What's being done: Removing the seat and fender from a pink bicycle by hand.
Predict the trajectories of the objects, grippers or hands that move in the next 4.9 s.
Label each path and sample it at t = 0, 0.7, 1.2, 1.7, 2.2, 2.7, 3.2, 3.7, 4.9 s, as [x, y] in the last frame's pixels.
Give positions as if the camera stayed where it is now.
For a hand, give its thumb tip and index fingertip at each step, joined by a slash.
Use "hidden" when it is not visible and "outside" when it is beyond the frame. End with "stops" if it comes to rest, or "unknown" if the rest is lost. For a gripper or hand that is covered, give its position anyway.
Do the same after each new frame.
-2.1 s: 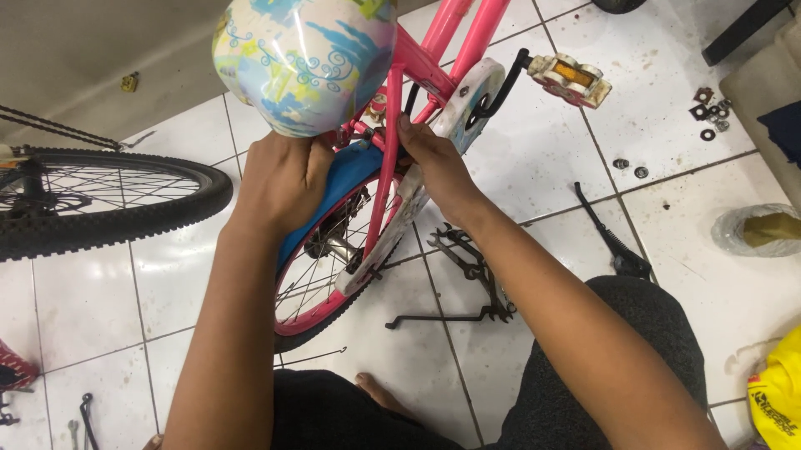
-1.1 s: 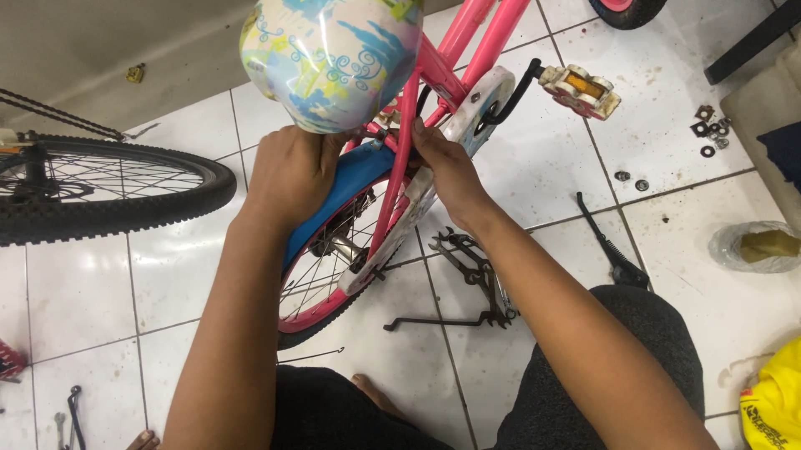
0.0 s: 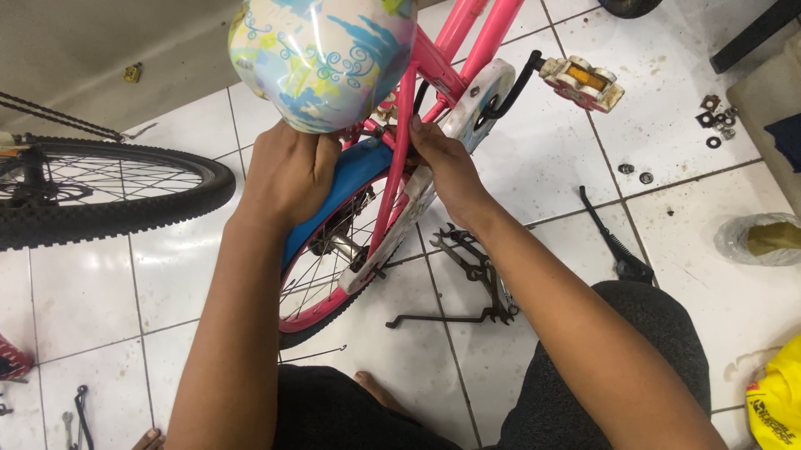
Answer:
left hand: [329, 135]/[331, 130] [338, 116]/[323, 138] [330, 128]/[329, 118] [334, 118]/[324, 130] [345, 118]/[319, 149] [344, 125]/[329, 141] [342, 112]/[324, 140] [336, 137]/[329, 140] [355, 122]/[336, 135]

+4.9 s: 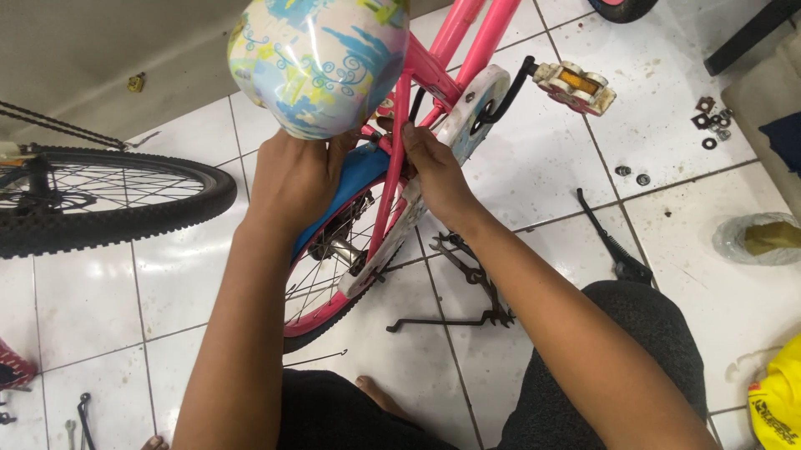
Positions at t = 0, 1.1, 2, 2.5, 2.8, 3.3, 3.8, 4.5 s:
left hand: [353, 126]/[335, 138] [332, 116]/[311, 147] [339, 125]/[317, 149] [339, 137]/[334, 138] [336, 120]/[310, 155] [348, 125]/[314, 155] [337, 134]/[322, 155] [337, 129]/[330, 145]
right hand: [403, 125]/[385, 155] [402, 124]/[382, 150] [406, 123]/[391, 153] [407, 124]/[395, 155] [408, 121]/[396, 154] [408, 119]/[395, 156] [407, 120]/[387, 152] [409, 122]/[384, 128]

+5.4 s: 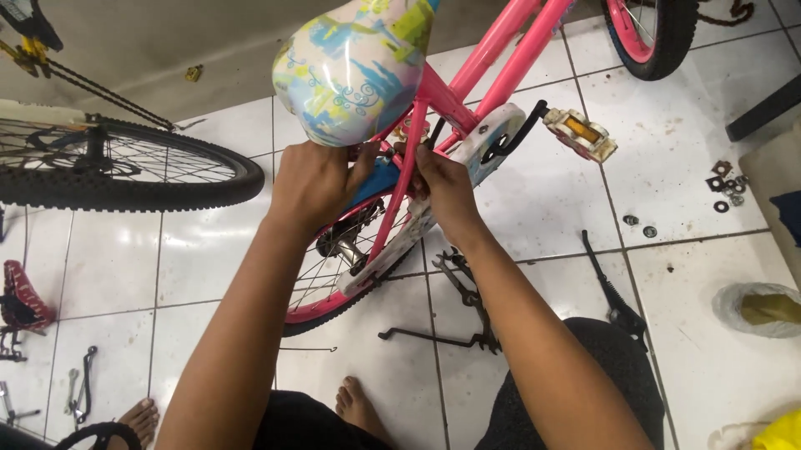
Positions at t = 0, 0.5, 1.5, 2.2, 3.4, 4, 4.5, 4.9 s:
left hand: [378, 149]/[348, 164] [376, 144]/[347, 169] [358, 156]/[345, 174] [360, 156]/[343, 176] [358, 153]/[351, 164] [357, 155]/[347, 169] [356, 146]/[337, 165] [357, 146]/[338, 168]
right hand: [420, 150]/[401, 149] [421, 150]/[402, 146] [432, 142]/[400, 152] [400, 171]/[393, 152] [424, 164]/[414, 148] [423, 164]/[412, 147] [412, 163]/[403, 147] [405, 164]/[394, 153]

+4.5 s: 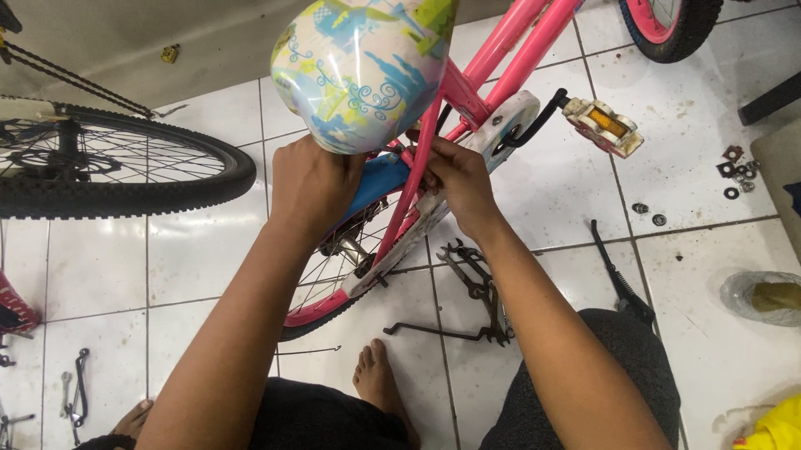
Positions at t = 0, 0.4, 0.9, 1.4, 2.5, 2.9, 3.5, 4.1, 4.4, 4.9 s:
left hand: [362, 138]/[342, 159] [363, 138]/[343, 162] [367, 138]/[343, 167] [366, 138]/[342, 173] [370, 145]/[351, 153] [368, 140]/[349, 157] [378, 143]/[358, 157] [383, 137]/[354, 156] [365, 134]/[352, 144] [373, 135]/[354, 145]
right hand: [422, 154]/[411, 136] [415, 155]/[404, 144] [421, 154]/[406, 146] [420, 158]/[400, 145] [430, 152]/[416, 137] [431, 145]/[415, 135] stops

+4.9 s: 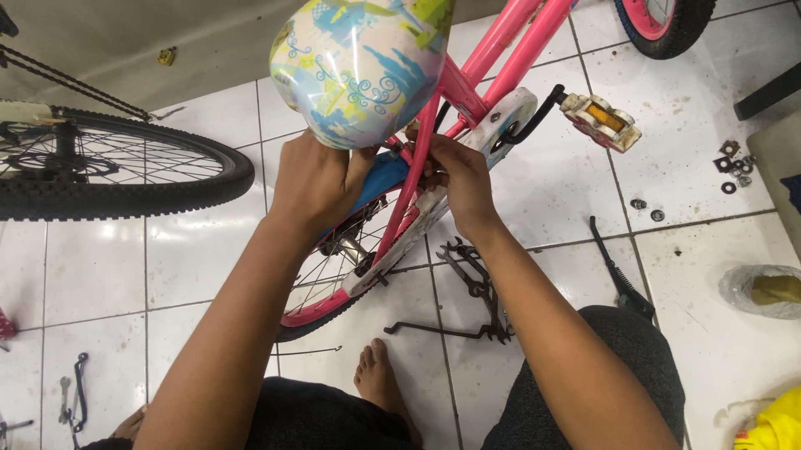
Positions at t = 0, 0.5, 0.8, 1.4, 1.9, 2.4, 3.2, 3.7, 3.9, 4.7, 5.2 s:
left hand: [370, 136]/[352, 147] [361, 134]/[338, 163] [381, 139]/[346, 168] [367, 139]/[354, 141] [363, 135]/[334, 153] [361, 139]/[344, 158] [367, 145]/[355, 143] [364, 139]/[343, 152] stops
right hand: [432, 144]/[412, 133] [430, 144]/[410, 135] [430, 146]/[410, 136] [453, 124]/[409, 131] [463, 124]/[406, 135] [463, 123]/[404, 133] [471, 120]/[406, 132] [475, 122]/[407, 131] [473, 123]/[407, 133] [444, 128]/[403, 134] [439, 127]/[404, 141]

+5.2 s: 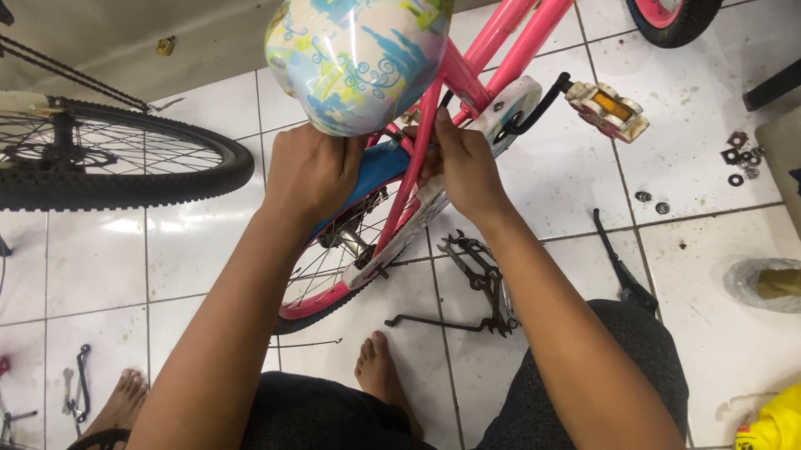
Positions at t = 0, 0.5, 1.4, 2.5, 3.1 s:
left hand: [361, 125]/[347, 140] [380, 126]/[346, 147] [380, 120]/[338, 158] [369, 130]/[350, 146] [364, 127]/[337, 156]
right hand: [443, 114]/[407, 129] [442, 113]/[408, 132] [443, 112]/[411, 128] [417, 142]/[407, 137] [418, 142]/[403, 137]

